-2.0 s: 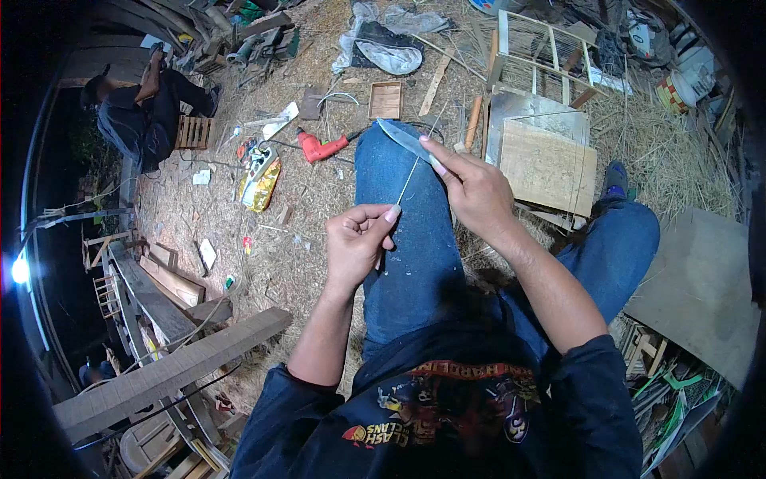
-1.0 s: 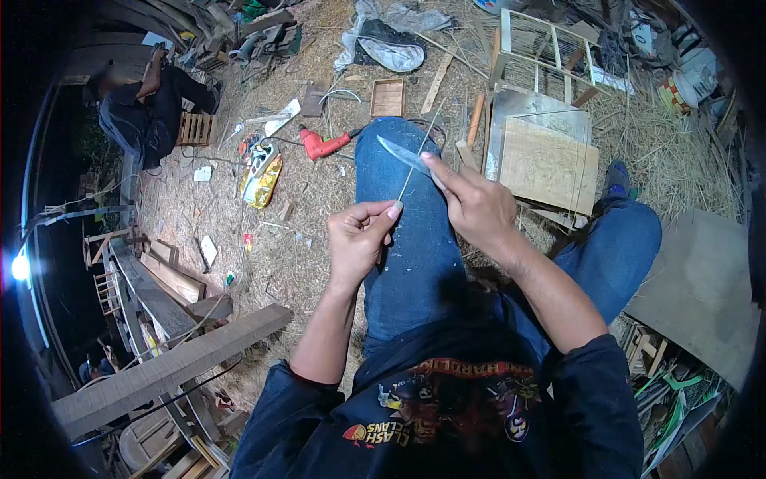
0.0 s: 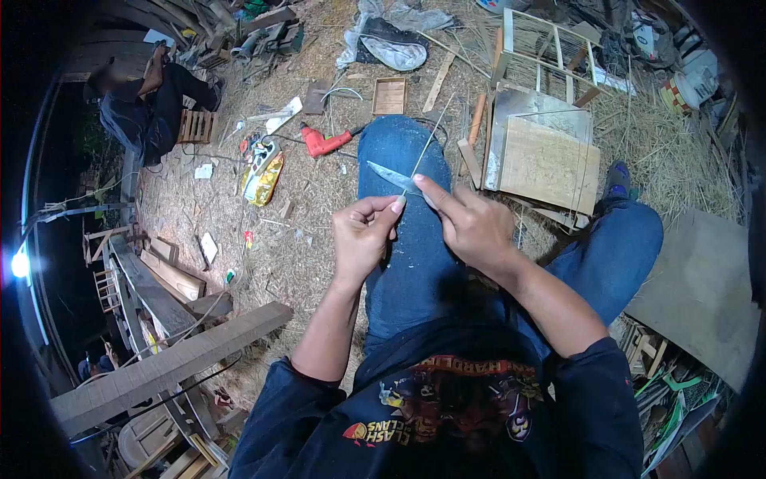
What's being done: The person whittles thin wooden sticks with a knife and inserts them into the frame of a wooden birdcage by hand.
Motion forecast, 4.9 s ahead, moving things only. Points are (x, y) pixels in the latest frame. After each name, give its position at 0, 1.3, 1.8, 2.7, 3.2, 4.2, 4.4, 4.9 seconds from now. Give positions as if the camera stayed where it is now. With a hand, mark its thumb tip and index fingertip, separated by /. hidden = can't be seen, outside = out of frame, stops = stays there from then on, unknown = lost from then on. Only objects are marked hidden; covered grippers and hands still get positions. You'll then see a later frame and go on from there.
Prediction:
knife with dark handle: (413, 187) (420, 180) (418, 184) (411, 198) (414, 195) (410, 206) (414, 201) (408, 211)
left hand: (401, 203)/(401, 202) (398, 214)/(397, 210) (399, 214)/(398, 210) (398, 223)/(398, 217) (391, 234)/(389, 229) (393, 236)/(390, 229) (389, 243)/(386, 238) (386, 243)/(382, 237)
right hand: (441, 204)/(419, 182) (447, 204)/(420, 179) (451, 207)/(423, 181) (445, 220)/(415, 192) (453, 222)/(419, 191) (448, 231)/(414, 201) (451, 229)/(418, 196) (443, 232)/(410, 210)

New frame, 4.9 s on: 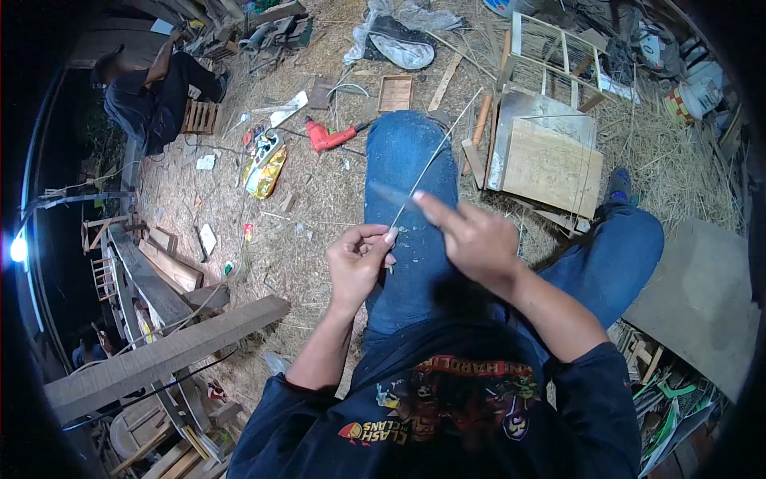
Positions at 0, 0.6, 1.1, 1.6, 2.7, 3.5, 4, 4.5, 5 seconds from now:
knife with dark handle: (414, 204) (425, 174) (433, 156) (433, 159) (429, 168) (424, 177) (426, 172) (430, 172) (420, 189)
left hand: (390, 235)/(387, 230) (408, 198)/(400, 201) (407, 200)/(402, 208) (409, 200)/(402, 206) (410, 201)/(403, 204) (408, 195)/(404, 202) (407, 208)/(403, 210) (402, 218)/(398, 221) (406, 215)/(400, 217)
right hand: (448, 226)/(417, 203) (450, 193)/(429, 167) (461, 182)/(440, 154) (461, 184)/(437, 155) (460, 192)/(435, 166) (456, 201)/(430, 175) (457, 195)/(429, 167) (463, 197)/(435, 168) (457, 212)/(425, 185)

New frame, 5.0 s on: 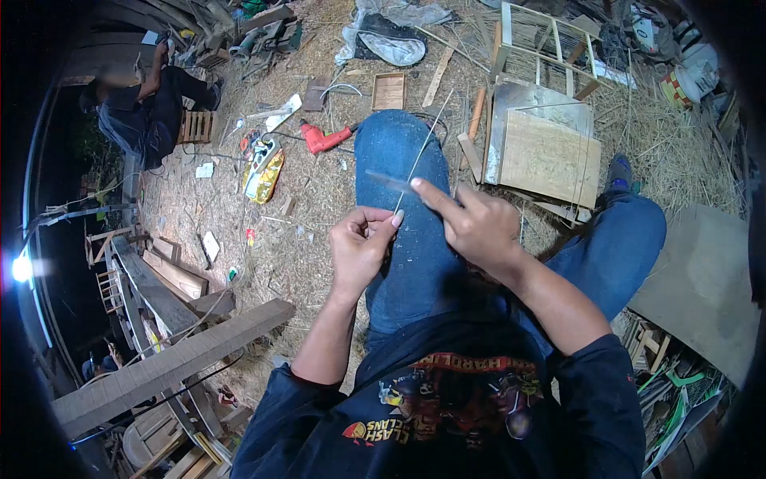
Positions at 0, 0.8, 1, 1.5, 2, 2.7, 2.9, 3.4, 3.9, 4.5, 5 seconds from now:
knife with dark handle: (412, 189) (417, 189) (405, 208) (414, 195) (417, 174) (415, 166) (423, 158) (435, 158) (430, 157) (407, 189) (418, 169)
thin wooden stick: (415, 168) (415, 169) (416, 166) (416, 167) (405, 189) (406, 180) (405, 183) (405, 182) (405, 179) (403, 185) (400, 199)
left hand: (399, 216)/(393, 218) (391, 232)/(388, 231) (390, 236)/(387, 235) (391, 234)/(388, 234) (387, 246)/(385, 248) (395, 216)/(392, 228) (393, 216)/(391, 228) (393, 217)/(391, 228) (389, 216)/(389, 230) (390, 218)/(389, 233) (400, 214)/(390, 229)
right hand: (451, 210)/(416, 185) (456, 212)/(422, 183) (448, 217)/(415, 198) (452, 213)/(421, 192) (449, 192)/(420, 168) (448, 179)/(423, 155) (448, 179)/(428, 156) (458, 178)/(440, 152) (454, 174)/(433, 150) (444, 208)/(409, 184) (449, 189)/(425, 162)

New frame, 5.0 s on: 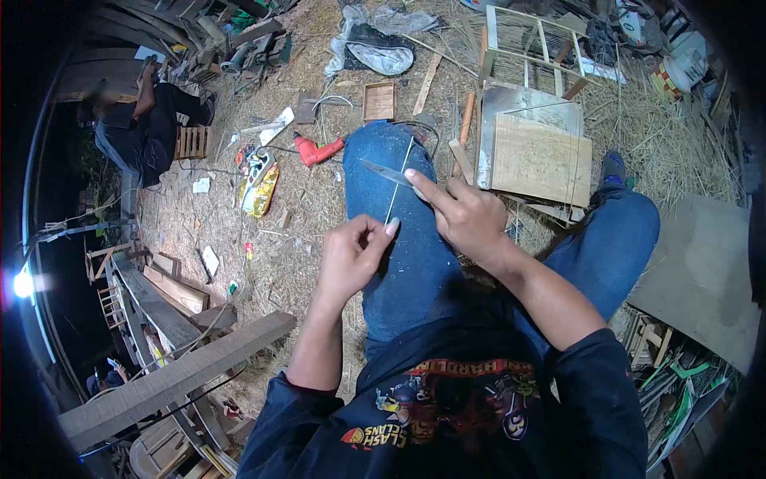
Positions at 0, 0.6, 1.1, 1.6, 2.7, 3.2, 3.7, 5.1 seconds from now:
knife with dark handle: (406, 181) (405, 180) (407, 172) (404, 181) (418, 159) (405, 171) (405, 179) (435, 167)
thin wooden stick: (389, 211) (385, 219) (389, 209) (388, 213) (384, 211) (384, 210) (385, 211) (403, 239)
left hand: (390, 226)/(381, 240) (381, 230)/(377, 250) (389, 212)/(384, 231) (392, 210)/(383, 226) (379, 201)/(384, 230) (381, 198)/(385, 228) (381, 199)/(385, 228) (408, 201)/(413, 221)
right hand: (438, 198)/(412, 174) (431, 197)/(409, 177) (435, 187)/(414, 164) (434, 194)/(409, 173) (437, 177)/(419, 152) (438, 191)/(410, 167) (432, 195)/(412, 174) (413, 187)/(416, 195)

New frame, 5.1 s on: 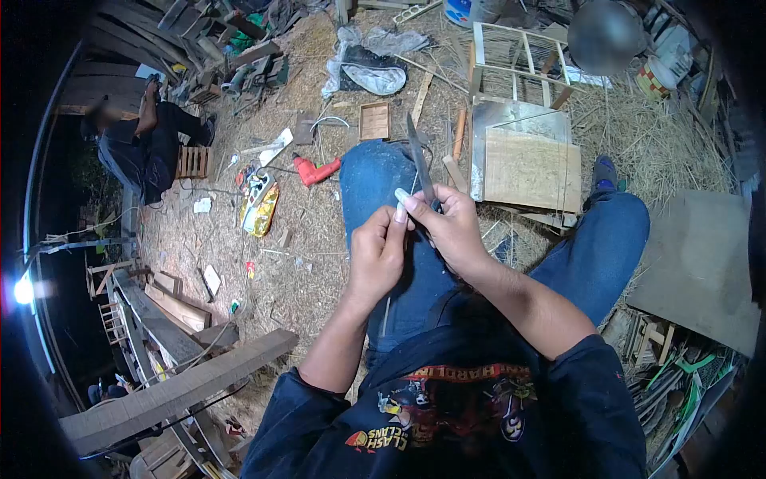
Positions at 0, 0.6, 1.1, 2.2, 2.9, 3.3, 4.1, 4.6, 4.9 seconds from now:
knife with dark handle: (425, 177) (502, 154) (524, 158) (517, 166) stops
thin wooden stick: (399, 245) (460, 209) (496, 175) (522, 136) (572, 76) (563, 69) (636, 63) (628, 166) (615, 170)
wooden birdcage frame: (518, 67) (518, 67) (518, 67) (518, 67) (518, 65) (514, 68) (550, 35) (550, 133) (543, 140)
left hand: (402, 210)/(408, 229) (471, 169)/(476, 184) (501, 151)/(498, 150) (524, 105)/(519, 114) (485, 50)/(473, 50) (485, 63)/(475, 58) (491, 22)/(486, 13) (493, 135)/(490, 118) (491, 148)/(486, 128)
right hand: (405, 197)/(409, 205) (484, 164)/(486, 172) (521, 170)/(530, 155) (523, 153)/(523, 160) (572, 69)/(574, 76) (563, 69)/(565, 76) (637, 62)/(638, 77) (632, 170)/(629, 178) (619, 179)/(618, 184)

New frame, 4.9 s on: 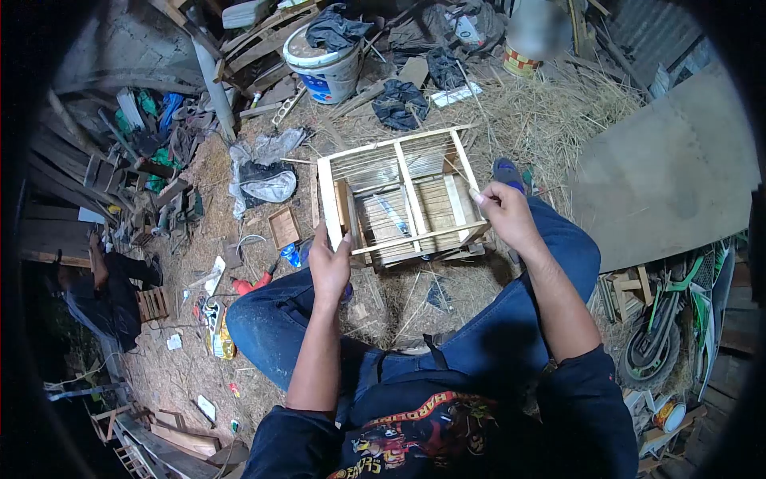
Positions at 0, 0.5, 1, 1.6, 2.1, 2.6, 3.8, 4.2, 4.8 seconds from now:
thin wooden stick: (472, 189) (466, 143) (464, 156) (445, 161) (476, 157) (487, 170) (484, 168) (484, 171) (482, 155)
wooden birdcage frame: (401, 198) (408, 195) (421, 185) (427, 181) (422, 182) stops
left hand: (346, 236)/(338, 219) (350, 233)/(332, 214) (365, 197)/(343, 178) (408, 158)/(410, 169) (419, 178)/(404, 179) (420, 178)/(404, 181) (421, 177)/(404, 181) (416, 178)/(404, 178) (424, 172)/(411, 175)
right hand: (477, 196)/(482, 199) (476, 148)/(473, 140) (458, 152)/(458, 153) (447, 157)/(448, 156) (446, 158)/(446, 159) (452, 159)/(447, 160) (447, 160)/(445, 158) (442, 160)/(444, 159) (455, 157)/(451, 157)

